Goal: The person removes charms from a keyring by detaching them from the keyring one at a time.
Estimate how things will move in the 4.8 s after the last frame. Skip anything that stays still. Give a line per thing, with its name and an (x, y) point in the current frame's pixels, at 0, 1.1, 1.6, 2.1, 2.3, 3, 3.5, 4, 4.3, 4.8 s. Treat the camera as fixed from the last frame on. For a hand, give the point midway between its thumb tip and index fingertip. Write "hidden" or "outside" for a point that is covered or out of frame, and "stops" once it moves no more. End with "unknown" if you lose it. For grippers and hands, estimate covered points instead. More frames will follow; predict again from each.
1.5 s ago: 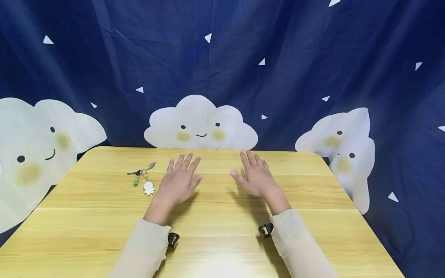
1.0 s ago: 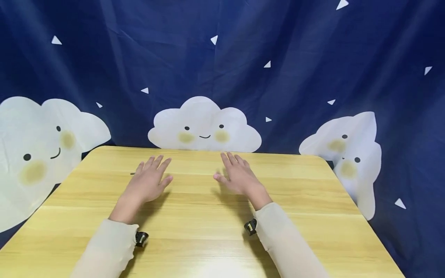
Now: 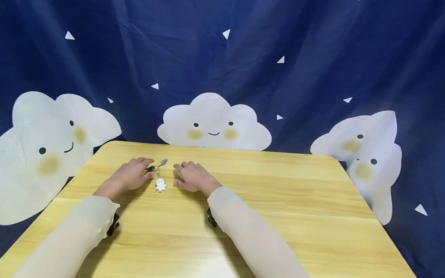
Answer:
keyring with keys and green charm: (156, 168) (158, 168) (157, 170) (156, 169) (153, 171) (156, 168) (171, 163) (187, 161) (199, 164) (221, 167)
white astronaut charm: (161, 185) (161, 185) (161, 184) (161, 185) (161, 185) (161, 180) (172, 170) (187, 169) (197, 173) (212, 177)
left hand: (151, 168) (151, 173) (151, 175) (150, 172) (150, 171) (153, 163) (163, 157) (181, 156) (189, 156) (209, 158)
right hand: (171, 174) (156, 171) (157, 173) (154, 174) (155, 171) (158, 163) (169, 158) (186, 153) (196, 155) (213, 158)

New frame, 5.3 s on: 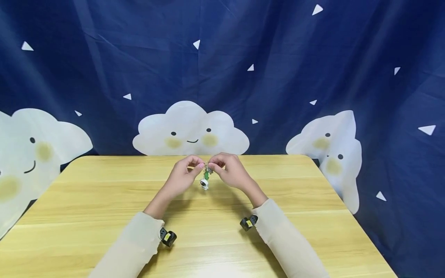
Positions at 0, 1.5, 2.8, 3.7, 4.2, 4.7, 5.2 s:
keyring with keys and green charm: (207, 172) (215, 170) (215, 170) (215, 171) (219, 173) stops
white astronaut charm: (204, 184) (209, 183) (212, 180) (213, 181) (217, 183) (218, 186) (219, 187)
left hand: (202, 165) (211, 165) (212, 161) (214, 162) (214, 161) (211, 166) (209, 164)
right hand: (207, 166) (218, 164) (218, 163) (219, 165) (221, 163) (222, 167) (219, 168)

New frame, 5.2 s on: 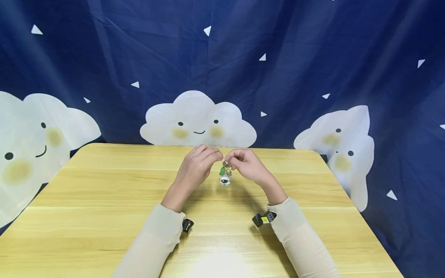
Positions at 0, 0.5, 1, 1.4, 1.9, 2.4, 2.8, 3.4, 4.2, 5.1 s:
keyring with keys and green charm: (225, 168) (219, 170) (215, 167) (214, 164) (214, 167) (214, 163) (216, 163) (215, 164) (218, 161) (216, 164)
white astronaut charm: (225, 180) (222, 180) (217, 178) (214, 175) (215, 176) (219, 172) (222, 170) stops
right hand: (226, 161) (224, 161) (220, 162) (218, 163) (214, 167) (218, 160) (220, 158) (221, 157) stops

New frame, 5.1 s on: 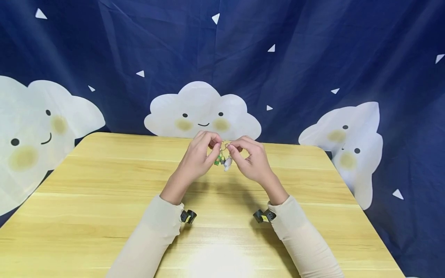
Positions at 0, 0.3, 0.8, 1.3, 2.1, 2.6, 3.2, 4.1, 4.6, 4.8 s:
left hand: (218, 143) (217, 146) (217, 146) (217, 146) (219, 150) (225, 147) stops

